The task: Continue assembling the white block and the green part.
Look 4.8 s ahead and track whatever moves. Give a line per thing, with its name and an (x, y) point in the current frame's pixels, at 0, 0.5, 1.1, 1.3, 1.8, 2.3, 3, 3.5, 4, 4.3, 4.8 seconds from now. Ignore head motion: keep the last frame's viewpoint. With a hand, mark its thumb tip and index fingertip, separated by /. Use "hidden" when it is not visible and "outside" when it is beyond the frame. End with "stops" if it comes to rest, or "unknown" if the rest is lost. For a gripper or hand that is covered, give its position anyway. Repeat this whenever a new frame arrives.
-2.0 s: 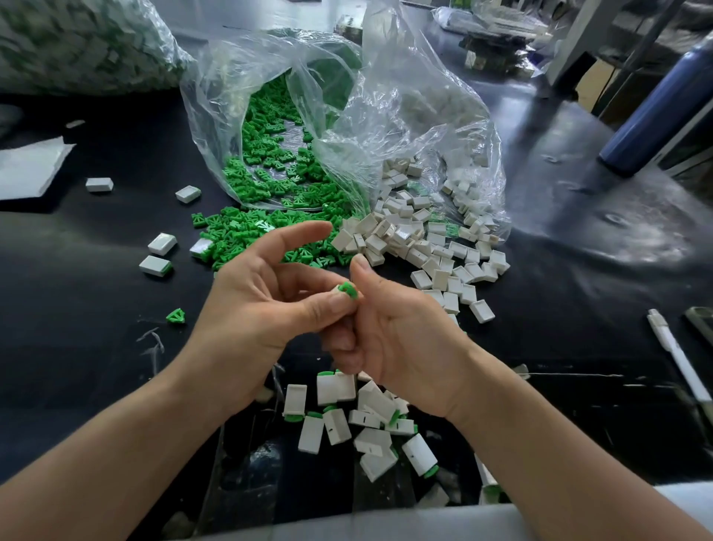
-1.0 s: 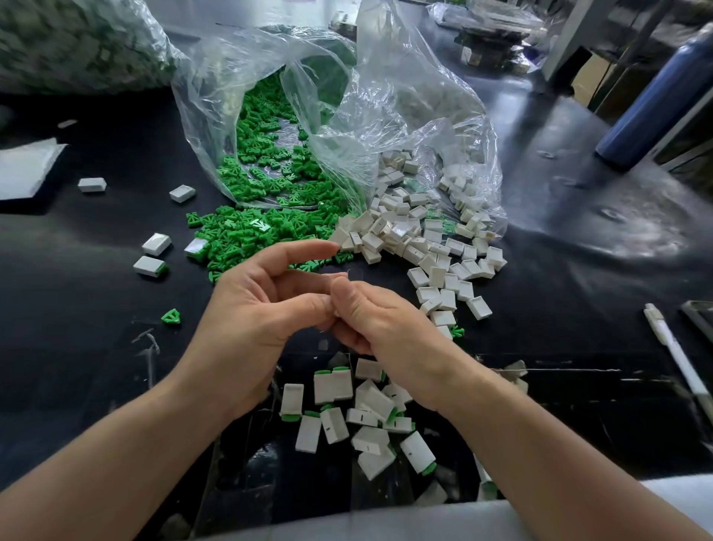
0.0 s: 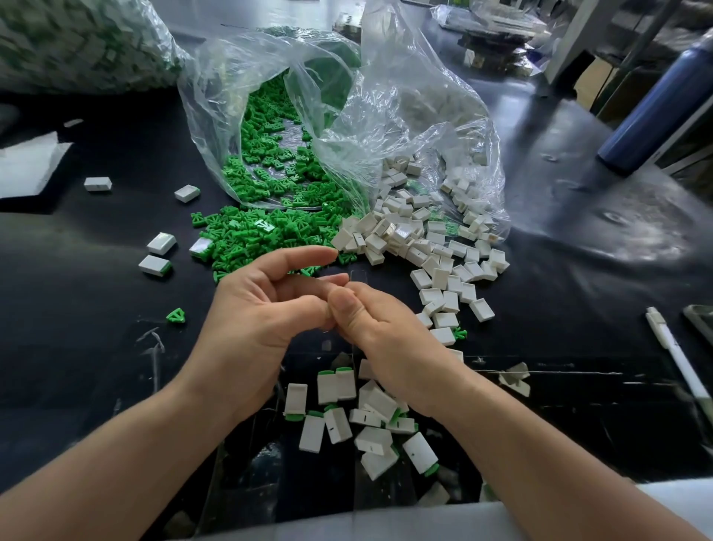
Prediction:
white block: hidden (341, 301) (343, 311) (343, 321) (395, 357) stops
green plastic part: hidden (347, 286) (349, 296) (347, 305) (408, 355) (408, 355) hidden hidden hidden hidden hidden
white block: hidden hidden hidden hidden (375, 255) (383, 262) (300, 267) (290, 263) (319, 282) (326, 287) (328, 298)
green plastic part: hidden hidden hidden hidden hidden hidden hidden (346, 285) (356, 270) (343, 276) (341, 282)
left hand: (337, 317)/(341, 258) (339, 292)/(336, 244) (348, 302)/(341, 256) (351, 316)/(347, 263) (366, 320)/(367, 296) (336, 293)/(334, 265) (306, 267)/(299, 240) (296, 271)/(293, 242) (327, 289)/(329, 269) (333, 295)/(333, 267) (336, 298)/(327, 286)
right hand: (322, 285)/(299, 297) (366, 240)/(349, 306) (341, 280)/(349, 301) (343, 282)/(353, 308) (392, 252)/(369, 209) (389, 251)/(382, 232) (339, 264)/(331, 253) (348, 285)/(326, 261) (357, 265)/(360, 265) (346, 271)/(345, 271) (345, 277)/(343, 279)

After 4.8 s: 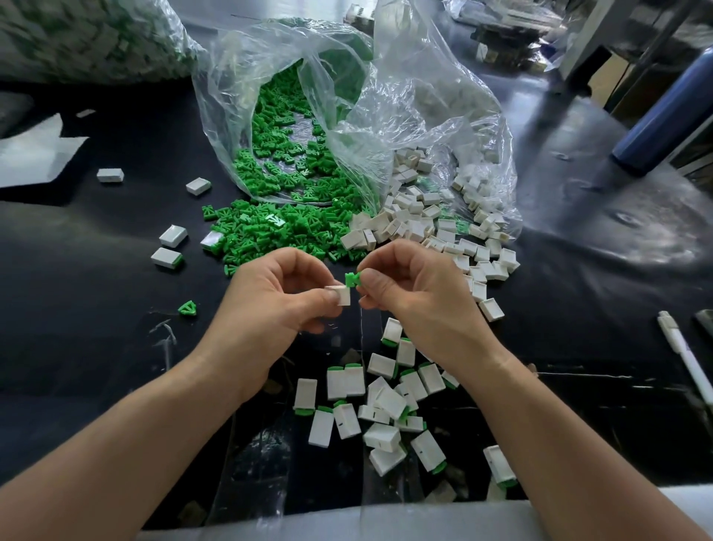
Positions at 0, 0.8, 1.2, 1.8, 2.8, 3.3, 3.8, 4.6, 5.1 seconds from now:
white block: (339, 294) (345, 289) (344, 310) (341, 315) (350, 291) (353, 286) (351, 303) hidden hidden
green plastic part: (352, 279) (352, 286) (352, 306) hidden (358, 285) (360, 281) (354, 292) hidden hidden
left hand: (346, 294)/(338, 282) (359, 301)/(353, 270) (355, 317)/(356, 273) (359, 327)/(361, 266) (365, 304)/(364, 254) (377, 301)/(364, 243) (354, 299)/(359, 249) (354, 299)/(358, 248) (356, 309)/(355, 250)
right hand: (356, 273)/(354, 276) (354, 283)/(349, 293) (353, 304)/(363, 321) (349, 313)/(359, 329) (362, 261)/(330, 326) (364, 257)/(332, 315) (357, 265)/(330, 320) (343, 270)/(315, 291) (338, 269)/(315, 293)

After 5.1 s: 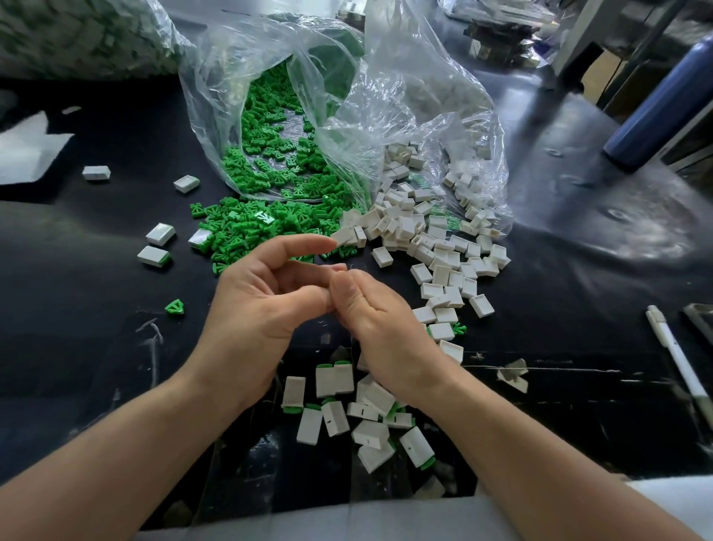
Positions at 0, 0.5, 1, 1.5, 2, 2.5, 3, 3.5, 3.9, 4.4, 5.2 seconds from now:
white block: hidden (337, 290) (346, 312) (345, 354) stops
green plastic part: hidden (343, 274) (351, 297) (360, 352) stops
white block: hidden hidden hidden hidden hidden (346, 289) (323, 272) (326, 273) (331, 278) (333, 284) (334, 284)
green plastic part: hidden hidden hidden hidden hidden hidden hidden hidden (360, 275) (350, 281) (346, 280)
left hand: (344, 306)/(342, 247) (336, 280)/(332, 237) (350, 305)/(344, 250) (314, 278)/(319, 240) (306, 293)/(333, 268) (339, 298)/(351, 237) (331, 277)/(330, 261) (329, 277)/(338, 258) (339, 283)/(342, 274) (346, 287)/(346, 277) (345, 291)/(345, 279)
right hand: (326, 266)/(304, 291) (349, 244)/(344, 289) (344, 293)/(350, 303) (374, 258)/(365, 245) (356, 267)/(332, 222) (334, 274)/(339, 253) (319, 304)/(333, 294) (358, 267)/(344, 260) (351, 266)/(359, 262) (346, 273)/(348, 269) (350, 273)/(350, 294)

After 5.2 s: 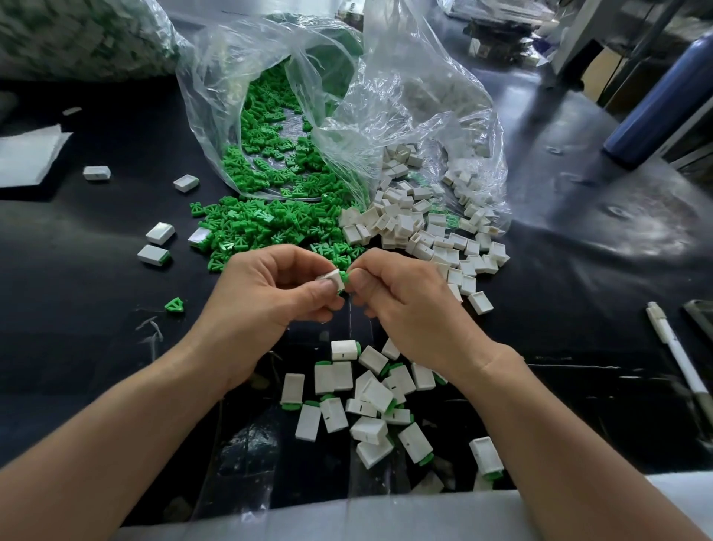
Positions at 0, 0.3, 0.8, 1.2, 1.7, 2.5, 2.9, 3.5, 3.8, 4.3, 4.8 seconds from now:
white block: (332, 281) (328, 294) (328, 284) (336, 272) (337, 283) (341, 295) hidden hidden hidden (342, 291) (369, 333)
green plastic part: (344, 278) (342, 294) (344, 280) (352, 265) (348, 278) (340, 283) hidden hidden hidden (347, 277) (386, 326)
left hand: (343, 288)/(343, 276) (344, 302)/(343, 243) (342, 297)/(342, 242) (344, 286)/(347, 238) (352, 299)/(361, 244) (337, 290)/(351, 249) (338, 298)/(352, 256) (338, 302)/(349, 256) (338, 304)/(349, 255) (340, 286)/(345, 244) (370, 315)/(375, 286)
right hand: (348, 270)/(348, 291) (344, 286)/(354, 303) (336, 279)/(354, 303) (362, 238)/(315, 305) (349, 250)/(312, 307) (339, 262)/(324, 307) (331, 267)/(326, 304) (324, 269)/(300, 281) (324, 272)/(302, 285) (363, 235)/(332, 315) (389, 251)/(382, 231)

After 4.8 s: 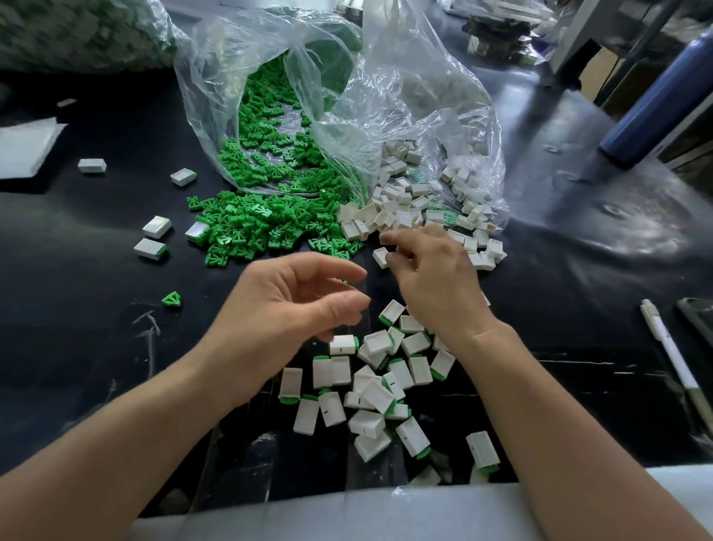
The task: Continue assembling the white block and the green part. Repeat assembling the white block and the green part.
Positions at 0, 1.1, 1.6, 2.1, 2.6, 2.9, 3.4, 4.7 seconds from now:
white block: (382, 258) (320, 267) (325, 274) (329, 276) (330, 279) (329, 301) (329, 320) (337, 287)
green plastic part: hidden (341, 263) (349, 267) (341, 266) (339, 275) (338, 301) hidden (346, 283)
left hand: (369, 309)/(374, 280) (335, 276)/(332, 242) (344, 282)/(338, 258) (347, 281)/(340, 250) (345, 288)/(338, 252) (345, 310)/(347, 254) (348, 330)/(356, 259) (352, 298)/(353, 236)
right hand: (388, 246)/(380, 227) (346, 264)/(340, 252) (345, 270)/(346, 265) (340, 268)/(335, 263) (339, 276)/(346, 299) (339, 295)/(351, 311) (330, 312)/(347, 328) (337, 244)/(325, 325)

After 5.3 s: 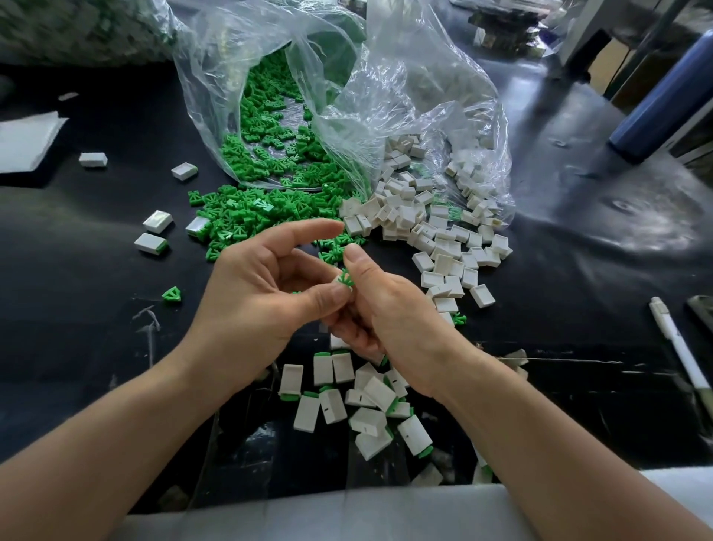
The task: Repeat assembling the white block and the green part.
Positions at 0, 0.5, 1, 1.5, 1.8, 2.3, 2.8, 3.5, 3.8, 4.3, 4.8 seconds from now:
white block: (339, 282) (341, 273) (339, 284) hidden hidden hidden (337, 269) (340, 368) stops
green plastic part: (346, 279) (348, 269) (336, 273) hidden hidden hidden (340, 252) (344, 353) stops
white block: hidden hidden hidden hidden hidden hidden hidden hidden (411, 238) (335, 283) (308, 260)
left hand: (350, 296)/(352, 228) (354, 283)/(346, 218) (338, 279)/(350, 225) (339, 281)/(354, 234) (336, 283)/(355, 233) (336, 286)/(355, 235) (330, 263)/(334, 218) (330, 267)/(338, 246) (322, 260)/(324, 227) (350, 297)/(352, 233) (318, 264)/(319, 227)
right hand: (340, 243)/(328, 317) (340, 236)/(306, 304) (328, 245)/(327, 300) (335, 248)/(319, 304) (328, 248)/(319, 303) (328, 251)/(319, 304) (390, 204)/(360, 290) (412, 246)/(424, 238) (406, 233)/(405, 227) (329, 262)/(340, 273) (357, 272)/(329, 250)

